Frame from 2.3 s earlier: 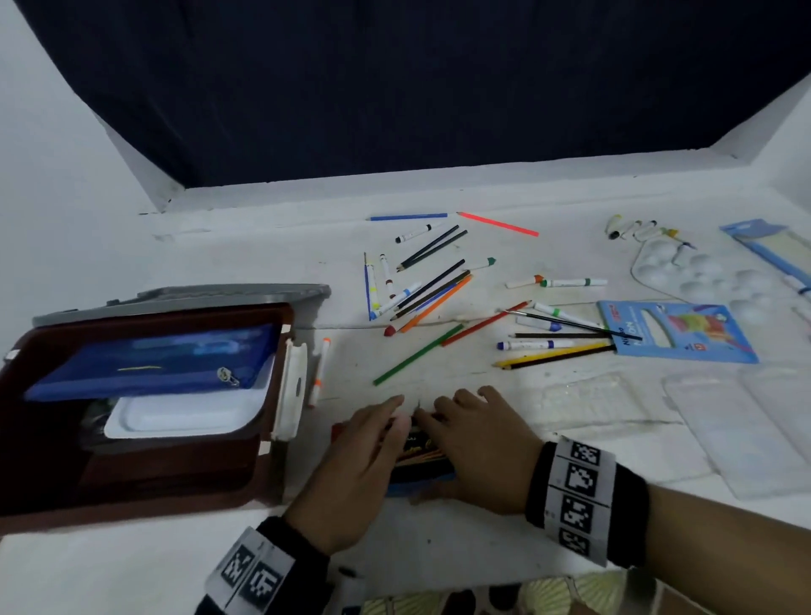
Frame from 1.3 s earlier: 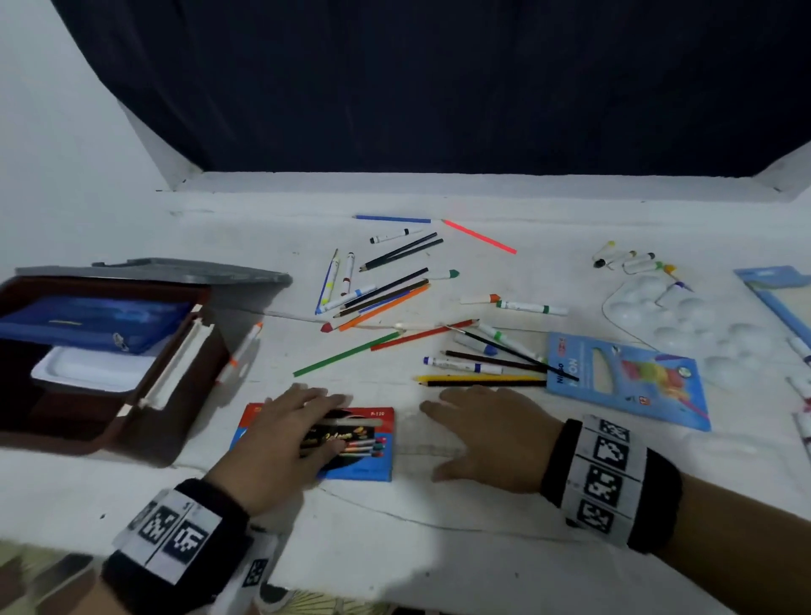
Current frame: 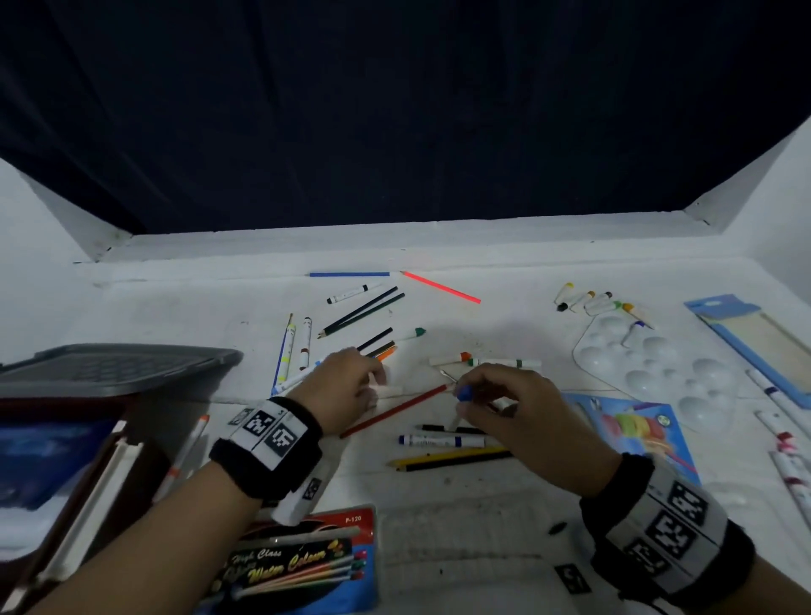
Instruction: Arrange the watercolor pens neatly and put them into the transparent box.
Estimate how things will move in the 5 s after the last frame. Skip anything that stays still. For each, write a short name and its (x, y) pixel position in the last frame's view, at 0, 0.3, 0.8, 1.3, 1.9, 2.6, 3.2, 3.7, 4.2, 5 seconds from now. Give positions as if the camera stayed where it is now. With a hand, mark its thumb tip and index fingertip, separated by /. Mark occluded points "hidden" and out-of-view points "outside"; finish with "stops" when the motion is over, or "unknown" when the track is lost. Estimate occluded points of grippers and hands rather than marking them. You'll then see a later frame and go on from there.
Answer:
red and blue watercolor box: (289, 564) (289, 564) (289, 564) (289, 564) (270, 583) (289, 574) (292, 568) (303, 567) stops
clear plastic tube tray: (466, 552) (466, 552) (466, 552) (466, 552) (456, 554) (436, 541) (439, 533) (452, 527) stops
white-capped paint tube: (378, 388) (381, 486) (392, 561) (391, 565) (394, 568) hidden hidden hidden hidden hidden
blue-capped paint tube: (463, 398) (431, 497) (414, 542) (407, 553) (407, 563) hidden hidden hidden hidden hidden
red-capped paint tube: (298, 405) (298, 405) (298, 405) (298, 405) (298, 405) (298, 405) (298, 405) (295, 397) (296, 378) (373, 488)
orange-capped paint tube: (450, 359) (450, 359) (450, 359) (450, 359) (450, 359) (450, 359) (450, 359) (447, 359) (444, 359) (439, 513)
left hand: (374, 390)/(384, 382) (377, 493)/(379, 476) (397, 535)/(401, 516) (394, 558)/(396, 514) (372, 557)/(370, 485) (353, 610)/(354, 507) (352, 602)/(355, 501) (304, 418)/(304, 395) (307, 391)/(294, 371) (400, 506)/(395, 501)
right hand: (461, 402)/(459, 401) (426, 490)/(417, 476) (408, 528)/(408, 511) (399, 536)/(399, 519) (397, 561)/(395, 519) (400, 597)/(377, 500) (400, 601)/(381, 497) (424, 404)/(423, 386) (452, 356)/(450, 351) (434, 500)/(437, 507)

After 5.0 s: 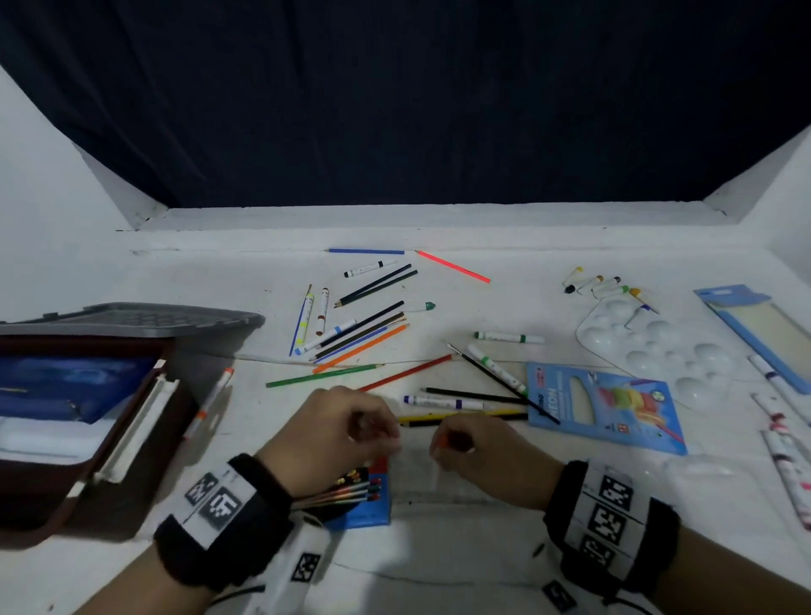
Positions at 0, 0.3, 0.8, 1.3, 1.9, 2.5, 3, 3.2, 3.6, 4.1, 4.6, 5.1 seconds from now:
red and blue watercolor box: (323, 495) (323, 495) (323, 495) (323, 495) (304, 495) (298, 497) (298, 498) (298, 494) (272, 495) stops
red-capped paint tube: (378, 434) (397, 463) (408, 466) (394, 475) (392, 489) (390, 488) hidden hidden hidden hidden hidden hidden
orange-capped paint tube: (437, 462) (438, 470) (435, 468) (435, 466) (405, 488) (403, 489) stops
dark green-capped paint tube: (419, 307) (419, 307) (419, 307) (419, 307) (419, 307) (419, 307) (419, 307) (419, 307) (419, 307) (423, 300) (444, 270) (418, 343)
yellow-capped paint tube: (573, 275) (573, 275) (573, 275) (573, 275) (573, 275) (573, 275) (573, 275) (573, 275) (573, 275) (573, 275) (548, 294) (512, 320)
left hand: (401, 447)/(397, 441) (407, 457)/(407, 455) (405, 467)/(405, 458) (415, 490)/(410, 457) (394, 521)/(393, 444) (394, 516)/(391, 439) (393, 519)/(392, 449) (393, 502)/(393, 451) (400, 377)/(403, 370) (412, 307)/(422, 298) (438, 289)/(455, 261) (422, 367)/(423, 327)
right hand: (432, 447)/(435, 455) (433, 449)/(441, 459) (429, 443)/(439, 451) (424, 446)/(433, 441) (387, 473)/(400, 453) (404, 498)/(399, 466) (390, 490)/(396, 468) (392, 458)/(393, 442) (448, 383)/(454, 382) (567, 289)/(568, 286) (564, 279)/(569, 280) (512, 324)/(505, 319)

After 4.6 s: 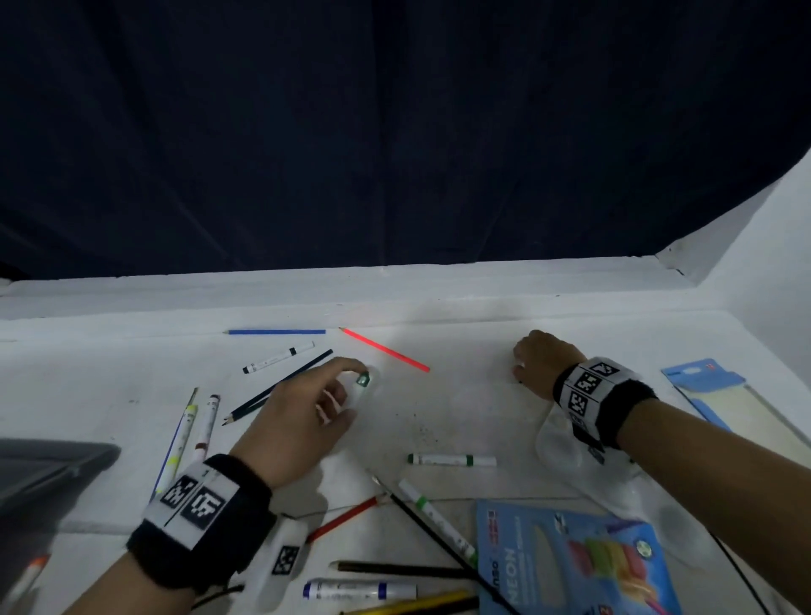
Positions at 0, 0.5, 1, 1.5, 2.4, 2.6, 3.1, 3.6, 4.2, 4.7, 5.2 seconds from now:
dark green-capped paint tube: (357, 388) (302, 550) outside outside outside outside hidden hidden hidden hidden outside
yellow-capped paint tube: (497, 399) (449, 467) outside outside outside outside hidden hidden hidden hidden outside
black-capped paint tube: (535, 377) (535, 377) (535, 377) (535, 377) (535, 377) (535, 377) (535, 377) (535, 377) (541, 375) (509, 372) outside
purple-capped paint tube: (604, 416) (604, 416) (604, 416) (604, 416) (604, 416) (604, 416) (604, 416) hidden hidden (638, 406) (494, 588)
left hand: (352, 413)/(371, 377) (307, 592)/(309, 522) outside outside outside outside outside (570, 413)/(563, 386) (544, 382)/(542, 379) (519, 382)/(534, 372) outside
right hand: (516, 365)/(522, 363) (449, 478)/(437, 477) outside outside outside outside outside (668, 442)/(651, 435) (628, 404)/(603, 403) (623, 409)/(626, 407) (499, 595)/(489, 576)

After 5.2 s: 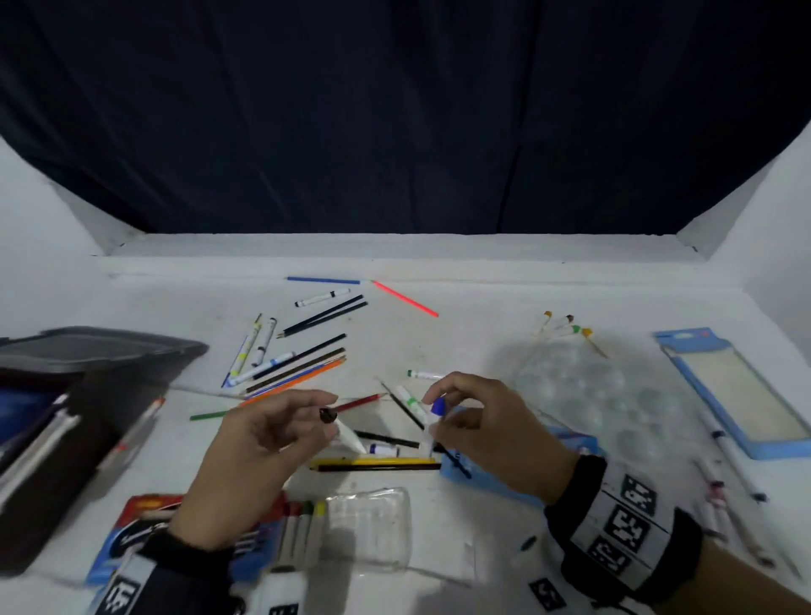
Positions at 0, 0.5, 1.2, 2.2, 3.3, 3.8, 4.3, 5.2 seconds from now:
black-capped paint tube: (342, 429) (317, 523) (322, 531) (322, 535) hidden hidden hidden hidden
purple-capped paint tube: (432, 422) (337, 518) (337, 535) (335, 537) hidden hidden hidden hidden
ochre-capped paint tube: (544, 322) (544, 322) (544, 322) (544, 322) (544, 322) (526, 308) (498, 285) (345, 510)
amber-capped paint tube: (593, 341) (593, 341) (593, 341) (593, 341) (593, 341) (595, 336) (587, 303) (366, 520)
left hand: (335, 436)/(340, 407) (323, 507)/(332, 487) (327, 547)/(336, 507) (328, 541)/(330, 505) (530, 319)/(537, 313) (532, 321)/(549, 318) (508, 307)/(512, 268) (357, 551)/(358, 497)
right hand: (435, 428)/(427, 410) (337, 507)/(332, 495) (334, 515)/(332, 498) (322, 530)/(335, 496) (614, 336)/(608, 332) (604, 344)/(589, 324) (582, 314)/(583, 289) (360, 523)/(365, 496)

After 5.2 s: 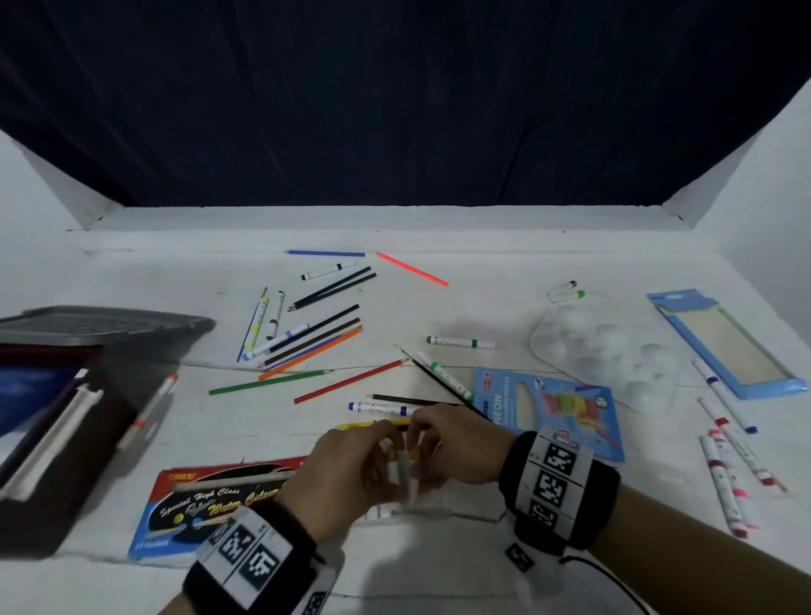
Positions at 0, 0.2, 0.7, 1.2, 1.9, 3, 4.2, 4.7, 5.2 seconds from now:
ochre-capped paint tube: (394, 464) (393, 470) (394, 482) (392, 482) hidden hidden hidden hidden (398, 489)
amber-capped paint tube: (413, 472) (409, 480) (406, 485) (407, 486) hidden hidden hidden hidden (411, 488)
brown-capped paint tube: (563, 288) (563, 288) (563, 288) (563, 288) (563, 288) (568, 286) (391, 435) (419, 477) (423, 487)
light green-capped paint tube: (569, 295) (569, 295) (569, 295) (569, 295) (569, 295) (590, 290) (452, 432) (434, 465) (437, 476)
left hand: (411, 499)/(407, 451) (410, 501)/(400, 449) (407, 497)/(398, 453) (409, 501)/(392, 453) (484, 367)/(477, 357) (556, 282)/(571, 280) (425, 465)/(420, 430) (425, 477)/(424, 439) (392, 439)/(396, 441)
right hand: (409, 475)/(410, 450) (407, 477)/(407, 452) (396, 477)/(399, 440) (392, 482)/(400, 454) (539, 348)/(543, 352) (592, 286)/(585, 288) (445, 424)/(439, 423) (429, 459)/(417, 432) (425, 477)/(414, 459)

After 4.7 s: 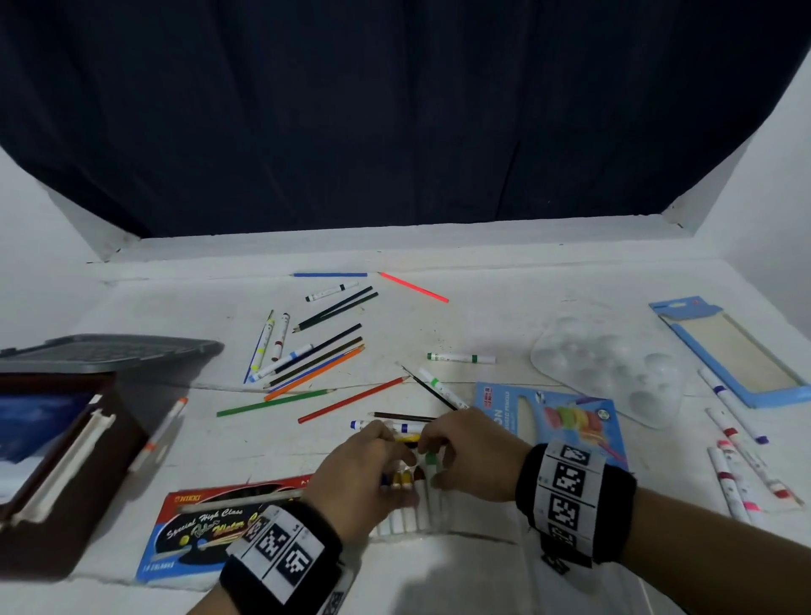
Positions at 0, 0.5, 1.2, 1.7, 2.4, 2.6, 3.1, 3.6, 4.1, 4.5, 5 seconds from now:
red and blue watercolor box: (232, 529) (232, 529) (232, 529) (232, 529) (232, 529) (232, 529) (221, 525) (268, 531) (256, 540) (177, 507) outside
light green-capped paint tube: (433, 482) (436, 493) hidden hidden hidden hidden (421, 498) hidden hidden hidden hidden
left hand: (425, 495)/(424, 456) (392, 457)/(396, 459) (363, 471)/(373, 470) (365, 467)/(366, 465) (359, 460)/(365, 465) (355, 465)/(361, 462) (178, 533)/(192, 488) (208, 537)/(220, 503) (192, 552)/(209, 520) (56, 521)/(87, 478) outside
right hand: (428, 476)/(417, 449) (424, 495)/(414, 476) (428, 492)/(387, 477) (425, 485)/(376, 475) (403, 487)/(356, 469) (404, 481)/(353, 467) (396, 479)/(415, 454) (320, 518)/(344, 475) (292, 590)/(301, 478) (233, 561)/(239, 458) outside

